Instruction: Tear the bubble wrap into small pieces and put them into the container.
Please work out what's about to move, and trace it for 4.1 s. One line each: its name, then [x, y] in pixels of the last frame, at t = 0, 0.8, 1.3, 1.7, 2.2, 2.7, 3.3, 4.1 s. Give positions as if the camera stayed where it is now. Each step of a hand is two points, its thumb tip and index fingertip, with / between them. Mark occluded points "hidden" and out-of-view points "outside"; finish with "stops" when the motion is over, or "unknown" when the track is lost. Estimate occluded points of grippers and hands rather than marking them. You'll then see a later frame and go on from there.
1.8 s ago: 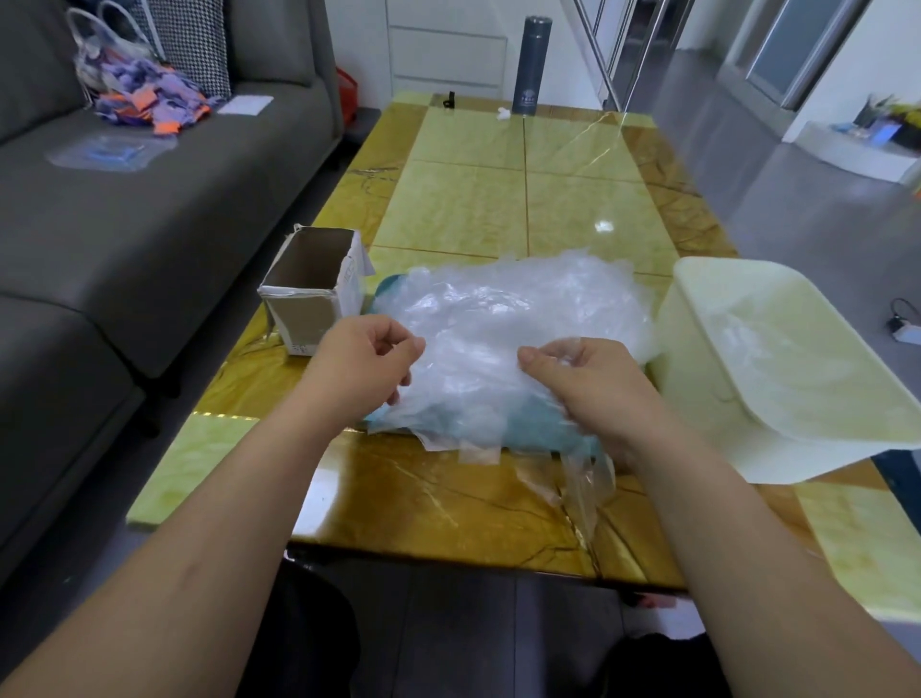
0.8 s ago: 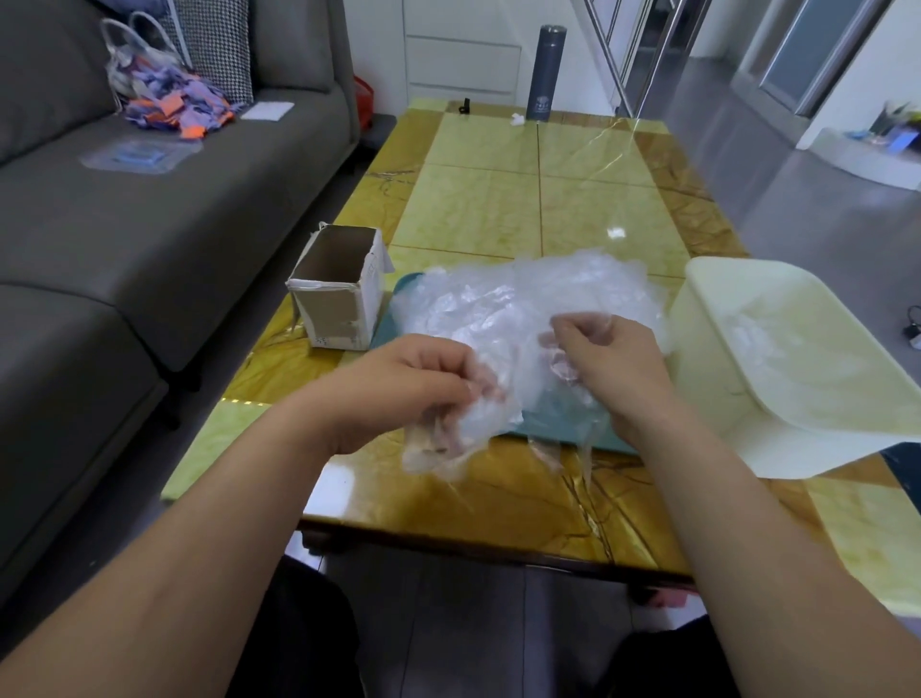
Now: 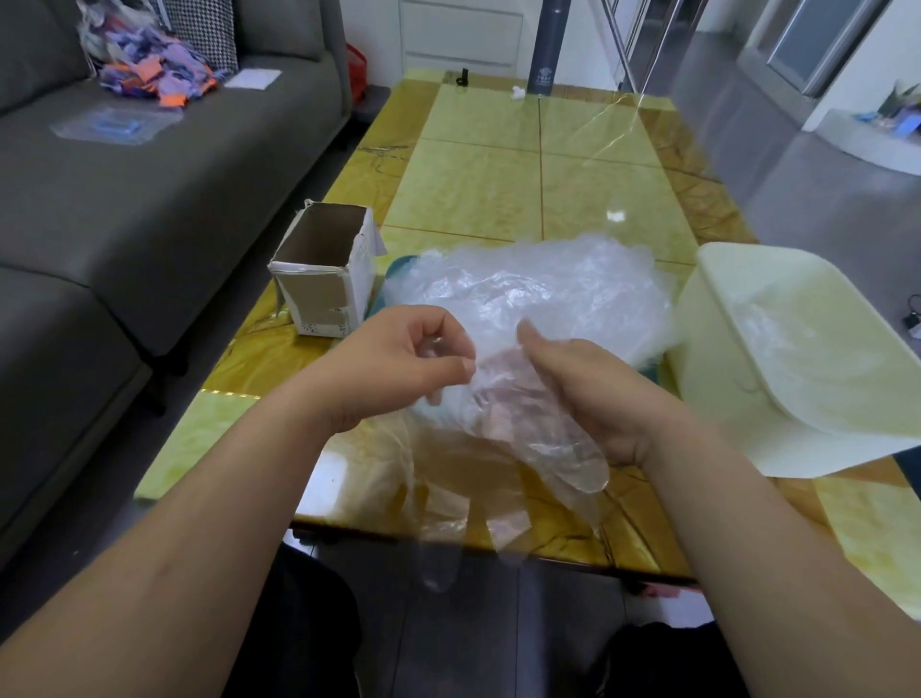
clear plastic glove: [489, 432] [497, 398] [490, 380] [499, 362] [508, 359] [514, 342] [798, 282] [788, 328]
left hand: [470, 369]/[465, 364] [478, 369]/[473, 354] [472, 379]/[463, 377] [464, 355]/[474, 364] [453, 420]/[461, 397] [495, 337]/[500, 341] [792, 279]/[780, 290] [776, 312]/[737, 289]
right hand: [513, 331]/[481, 378] [517, 374]/[491, 382] [534, 346]/[512, 356] [538, 336]/[522, 357] [558, 343]/[547, 348] [578, 307]/[561, 327] [873, 275]/[901, 284] [744, 353]/[745, 331]

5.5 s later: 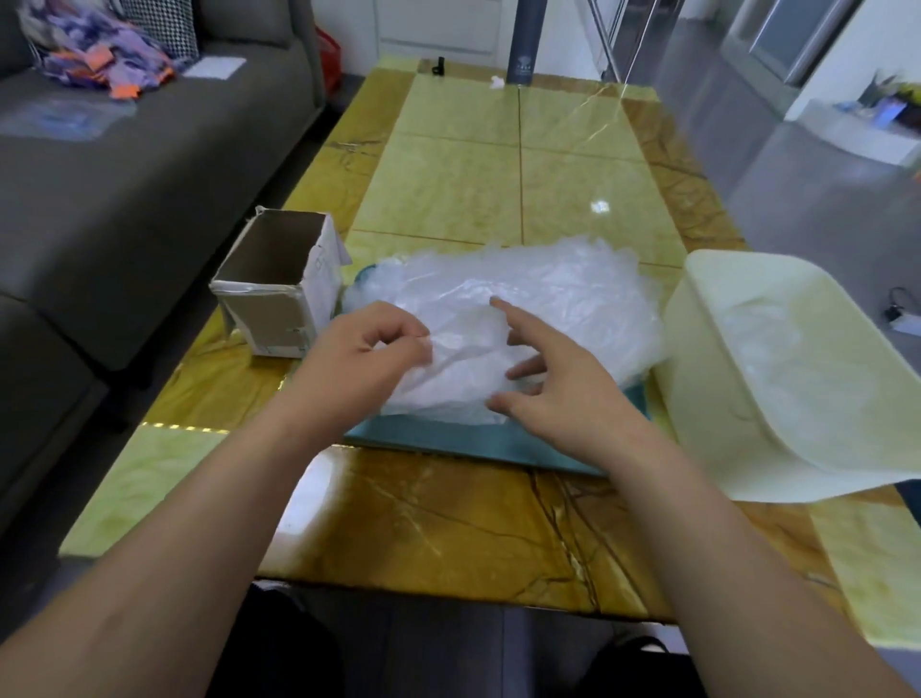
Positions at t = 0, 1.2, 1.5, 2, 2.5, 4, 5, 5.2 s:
clear plastic glove: [458, 353] [493, 393] [491, 379] [468, 449] [479, 462] [480, 423] [834, 312] [816, 336]
left hand: [424, 337]/[429, 357] [405, 310]/[412, 319] [426, 321]/[429, 360] [475, 402]/[480, 364] [475, 376]/[477, 372] [447, 378]/[461, 376] [767, 295]/[761, 301] [738, 280]/[714, 292]
right hand: [489, 395]/[492, 293] [544, 357]/[552, 392] [586, 321]/[572, 324] [518, 377]/[504, 380] [488, 376]/[469, 387] [520, 407]/[503, 421] [889, 339]/[885, 353] [858, 358]/[870, 379]

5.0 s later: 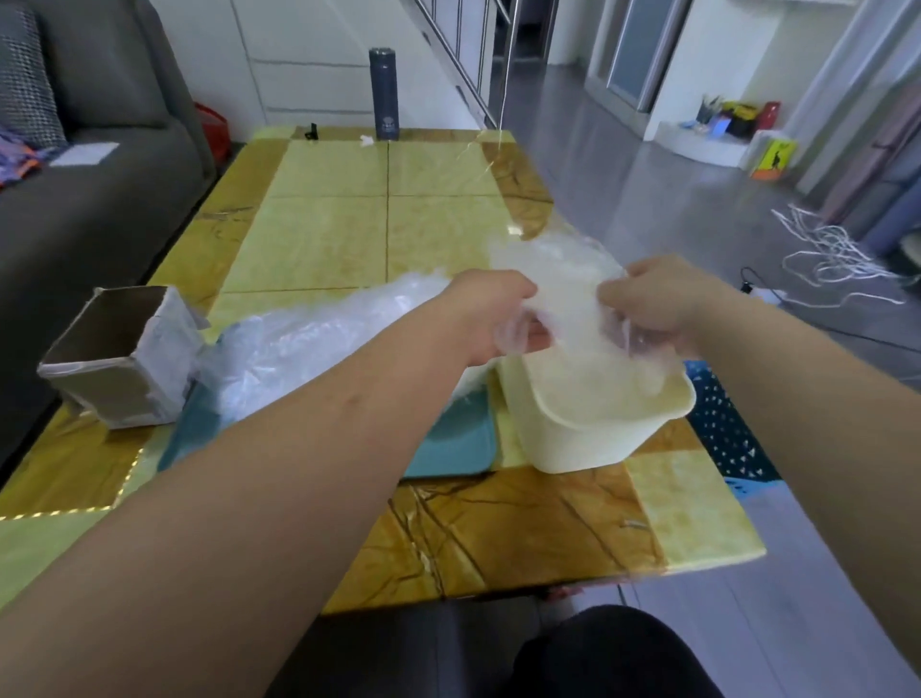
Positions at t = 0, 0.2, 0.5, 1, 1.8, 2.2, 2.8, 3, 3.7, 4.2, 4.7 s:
clear plastic glove: [573, 305] [567, 325] [573, 366] hidden hidden hidden hidden hidden hidden hidden hidden
clear plastic glove: hidden hidden hidden hidden [326, 407] [299, 413] [286, 406] [289, 402] [278, 378] [252, 361] [247, 421]
left hand: [531, 299]/[538, 304] [503, 291]/[495, 303] [519, 329]/[515, 332] [381, 358]/[385, 358] [286, 408]/[293, 415] [267, 405]/[274, 406] [264, 407]/[259, 406] [257, 396]/[250, 401] [247, 388]/[239, 378] [187, 350]/[200, 353] [232, 385]/[246, 376]
right hand: [620, 319]/[616, 330] [616, 336]/[620, 351] [551, 292]/[562, 272] [519, 302]/[504, 302] [368, 402]/[347, 369] [327, 403]/[326, 388] [310, 392]/[304, 394] [315, 411]/[314, 391] [340, 395]/[341, 360] [375, 418]/[360, 378] [280, 374]/[296, 354]

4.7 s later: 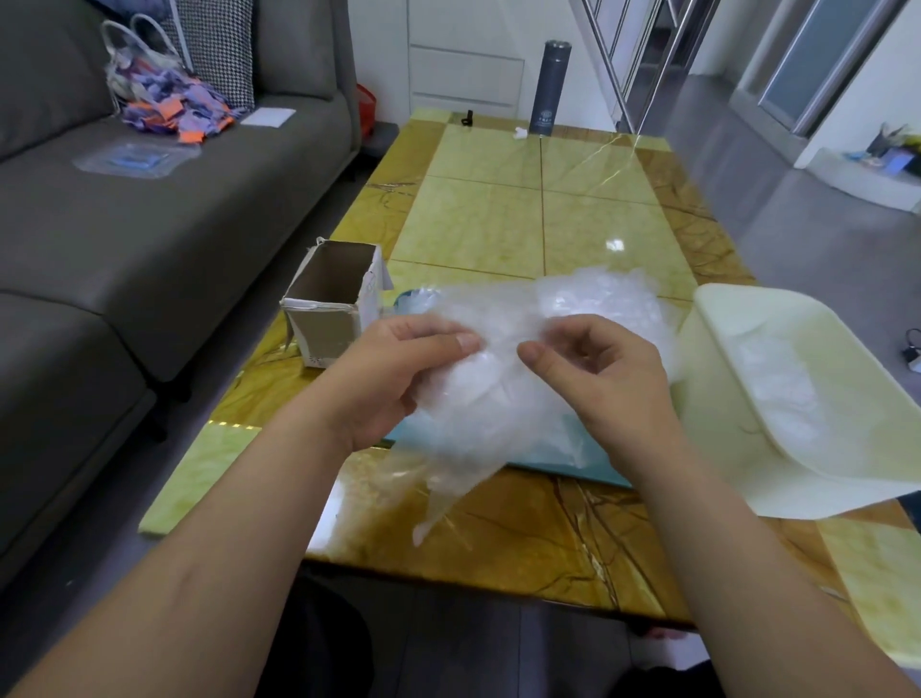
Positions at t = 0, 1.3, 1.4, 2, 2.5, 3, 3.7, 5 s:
clear plastic glove: [482, 389] [508, 421] [510, 417] [511, 383] [505, 309] [533, 390] [569, 343] [829, 405]
left hand: [479, 351]/[483, 345] [496, 388]/[498, 391] [493, 378]/[490, 387] [475, 318]/[474, 328] [473, 250]/[480, 266] [495, 317]/[494, 325] [531, 353]/[537, 347] [783, 356]/[776, 371]
right hand: [523, 350]/[538, 333] [530, 375]/[527, 387] [535, 371]/[541, 383] [562, 336]/[550, 342] [572, 314]/[568, 322] [609, 267]/[529, 326] [602, 287]/[577, 306] [805, 318]/[815, 288]

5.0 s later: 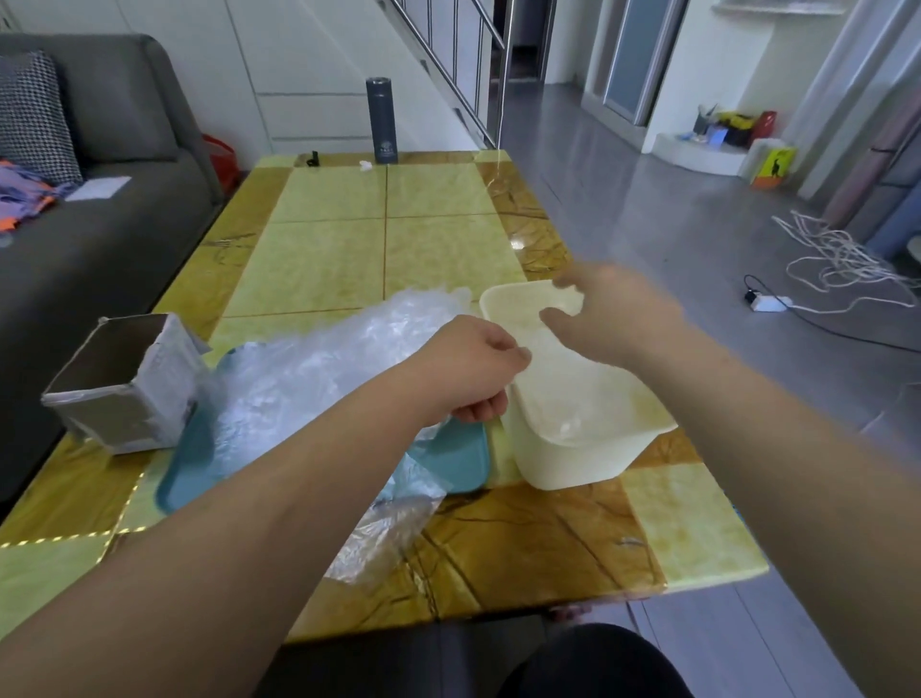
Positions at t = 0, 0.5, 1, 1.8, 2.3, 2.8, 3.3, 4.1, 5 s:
clear plastic glove: [386, 521] [386, 521] [382, 519] [323, 463] [351, 498] [405, 429] [415, 417] [406, 433] [347, 411]
left hand: [523, 348]/[527, 361] [418, 375]/[427, 379] [349, 554]/[360, 516] [237, 433]/[252, 431] [286, 459]/[299, 461] [337, 451]/[328, 431] [310, 446]/[303, 428] [235, 399]/[232, 404] [199, 465]/[203, 442]
right hand: [543, 308]/[557, 278] [522, 381]/[526, 366] [349, 417]/[337, 424] [300, 433]/[332, 376] [314, 462]/[337, 457] [398, 381]/[399, 386] [410, 363]/[413, 371] [402, 382]/[408, 383] [356, 349]/[359, 348]

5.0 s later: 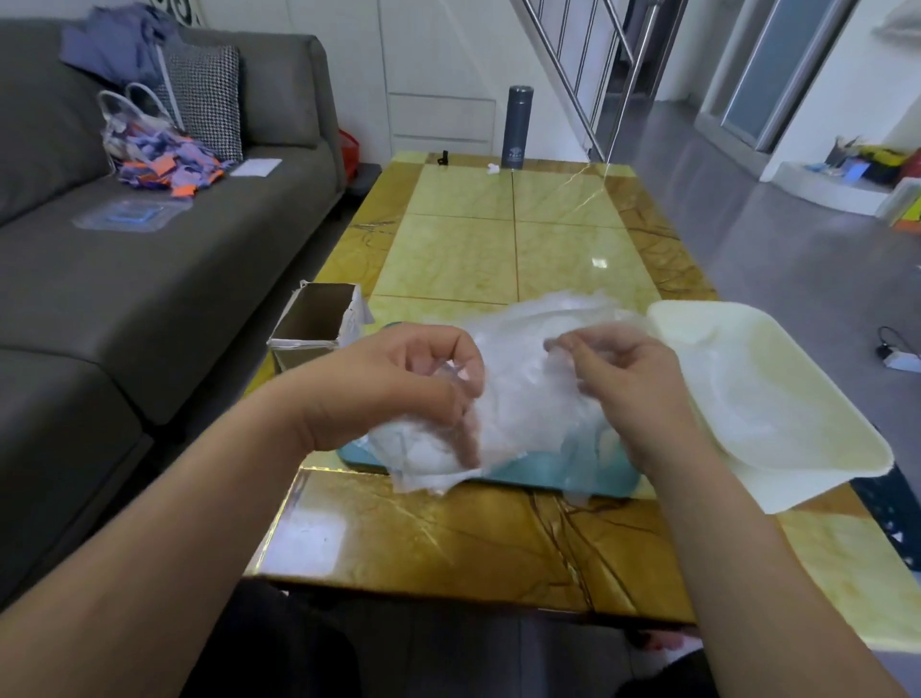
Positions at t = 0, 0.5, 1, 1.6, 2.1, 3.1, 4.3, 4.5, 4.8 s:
clear plastic glove: [525, 396] [507, 473] [484, 472] [503, 464] [501, 442] [636, 318] [736, 411] hidden hidden
left hand: [455, 419]/[470, 399] [479, 388]/[480, 396] [482, 375]/[474, 380] [488, 446]/[488, 441] [474, 409]/[476, 411] [623, 330]/[622, 334] [623, 375]/[626, 386] [556, 432]/[532, 412] [481, 454]/[476, 444]
right hand: [564, 340]/[561, 339] [519, 393]/[506, 404] [499, 399]/[483, 410] [538, 397]/[509, 409] [528, 423]/[526, 439] [687, 326]/[695, 344] [689, 357]/[694, 341] [625, 310]/[616, 301] [519, 405]/[508, 396]

